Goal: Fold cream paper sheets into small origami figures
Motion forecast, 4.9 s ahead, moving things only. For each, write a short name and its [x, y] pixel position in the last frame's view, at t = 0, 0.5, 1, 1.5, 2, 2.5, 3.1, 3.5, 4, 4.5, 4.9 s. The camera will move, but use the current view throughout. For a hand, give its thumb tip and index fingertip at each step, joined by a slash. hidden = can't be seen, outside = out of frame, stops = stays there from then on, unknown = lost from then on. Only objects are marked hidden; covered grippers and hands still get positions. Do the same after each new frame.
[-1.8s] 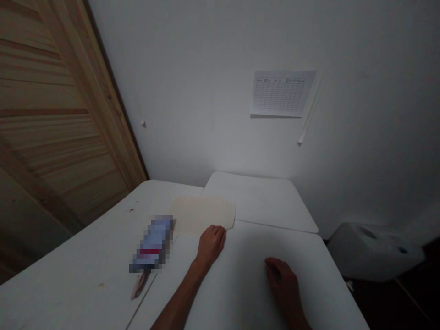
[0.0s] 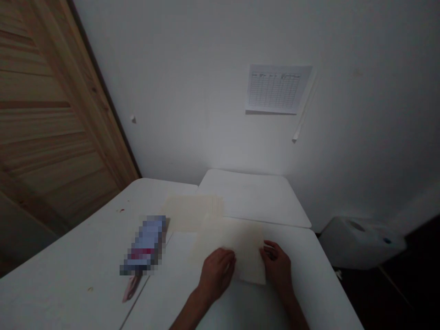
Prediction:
cream paper sheet: [231, 246] [242, 248] [241, 249] [239, 252] [244, 253] [242, 260] [236, 267] [234, 264] [236, 260] [235, 264] [240, 273]
left hand: [233, 261]/[237, 258] [205, 234]/[202, 232] [208, 237]/[207, 238] [208, 238]/[207, 240] [211, 239]/[209, 242] [216, 243]/[215, 246] [214, 242]/[213, 245] [215, 242]/[214, 245] [222, 245]/[218, 254] [226, 250]/[222, 258] [229, 255]/[229, 263]
right hand: [261, 248]/[264, 243] [275, 248]/[277, 244] [273, 249]/[275, 244] [273, 249]/[275, 244] [265, 251]/[266, 253] [250, 253]/[248, 242] [256, 263]/[248, 240] [243, 272]/[246, 238] [241, 253]/[245, 243] [240, 249]/[241, 245] [244, 246]/[247, 237]

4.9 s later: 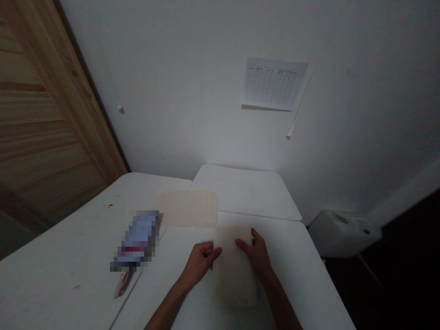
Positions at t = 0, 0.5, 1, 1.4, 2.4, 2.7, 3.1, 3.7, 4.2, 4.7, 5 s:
cream paper sheet: [234, 265] [236, 272] [235, 273] [236, 274] [234, 278] [232, 281] [233, 280] [231, 272] [231, 266] stops
left hand: [223, 248]/[223, 256] [217, 239]/[214, 243] [217, 240]/[215, 245] [217, 239]/[215, 245] [217, 241]/[215, 248] stops
right hand: [238, 239]/[241, 231] [234, 245]/[239, 235] [234, 246]/[239, 235] [234, 246]/[239, 236] [244, 235]/[241, 239] [246, 235]/[243, 239] [246, 235]/[244, 239] [248, 232]/[245, 233] [249, 232]/[245, 234] [248, 233]/[245, 238] [247, 237]/[243, 242]

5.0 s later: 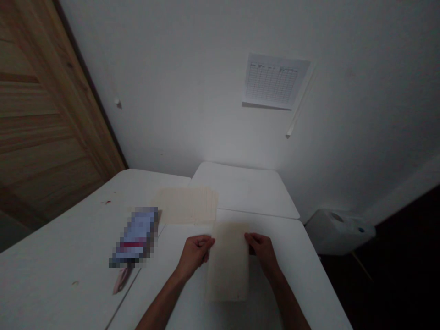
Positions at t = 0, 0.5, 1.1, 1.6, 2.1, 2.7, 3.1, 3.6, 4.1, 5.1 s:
cream paper sheet: [229, 260] [228, 259] [228, 249] [228, 244] [230, 244] [233, 239] [232, 235] stops
right hand: [246, 234]/[242, 239] [245, 236]/[241, 240] [246, 234]/[242, 238] [247, 238]/[241, 240] [246, 240]/[242, 245] [249, 235]/[245, 241] [248, 238]/[244, 243] [247, 241]/[243, 248] stops

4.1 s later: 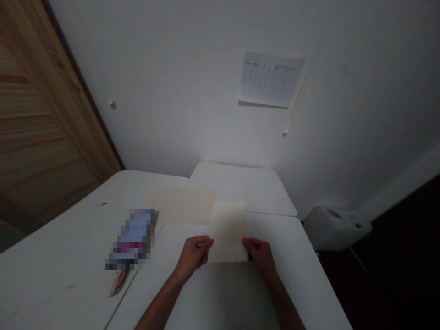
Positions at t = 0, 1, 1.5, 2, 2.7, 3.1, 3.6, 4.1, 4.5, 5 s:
cream paper sheet: [228, 232] [228, 232] [228, 235] [228, 241] [231, 240] [234, 243] stops
left hand: [215, 239]/[212, 249] [214, 240]/[212, 248] [214, 242]/[209, 252] [214, 247]/[205, 258] [209, 253]/[212, 253] [222, 261]/[223, 249] [223, 270]/[221, 242] [224, 271]/[220, 242] unknown
right hand: [244, 239]/[240, 245] [243, 242]/[240, 246] [245, 244]/[245, 247] [245, 254]/[238, 254] [240, 272]/[239, 254] [239, 274]/[236, 257] [239, 274]/[232, 261] [242, 276]/[230, 267] [254, 267]/[244, 257] [266, 254]/[260, 245]

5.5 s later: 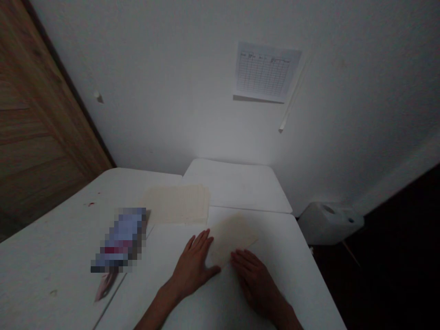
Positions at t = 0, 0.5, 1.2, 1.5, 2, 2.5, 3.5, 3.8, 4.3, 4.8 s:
cream paper sheet: [230, 239] [230, 239] [232, 238] [231, 237] [231, 239] [225, 248] [230, 249] [230, 253] [231, 256] [232, 250]
left hand: [217, 270]/[214, 241] [216, 270]/[214, 240] [226, 258]/[226, 238] [243, 255]/[246, 238] [219, 251]/[217, 231] [218, 256]/[219, 234] [219, 259]/[214, 239] [214, 254]/[214, 245] [220, 238]/[222, 229] [220, 237]/[219, 229]
right hand: [243, 276]/[230, 261] [249, 269]/[237, 253] [256, 254]/[249, 241] [257, 255]/[249, 241] [256, 254]/[250, 242] [225, 248]/[221, 231] [253, 235]/[252, 228] [249, 240]/[249, 232] [250, 239]/[246, 228] [250, 233]/[252, 222]

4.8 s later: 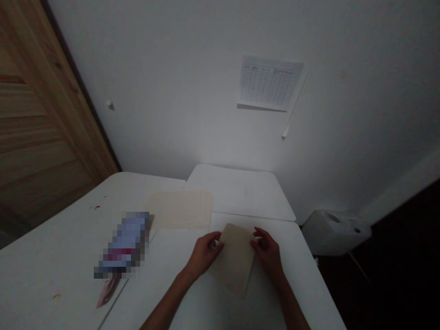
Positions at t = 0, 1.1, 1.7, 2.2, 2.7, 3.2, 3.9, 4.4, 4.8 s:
cream paper sheet: [234, 258] [236, 248] [235, 257] [234, 261] [234, 275] [237, 252] [236, 256] [239, 268] [238, 268]
left hand: [222, 244]/[222, 235] [221, 241]/[218, 241] [218, 243]/[218, 244] [215, 247]/[221, 246] [223, 248]/[227, 247] [225, 240]/[225, 248] [226, 240]/[222, 255] [229, 246]/[224, 262] [228, 244]/[225, 254]
right hand: [252, 241]/[254, 229] [252, 244]/[254, 235] [254, 246]/[255, 235] [255, 249]/[253, 239] [234, 266]/[228, 257] [241, 242]/[241, 235] [237, 246]/[240, 239] [239, 240]/[242, 230] [239, 241]/[242, 233]

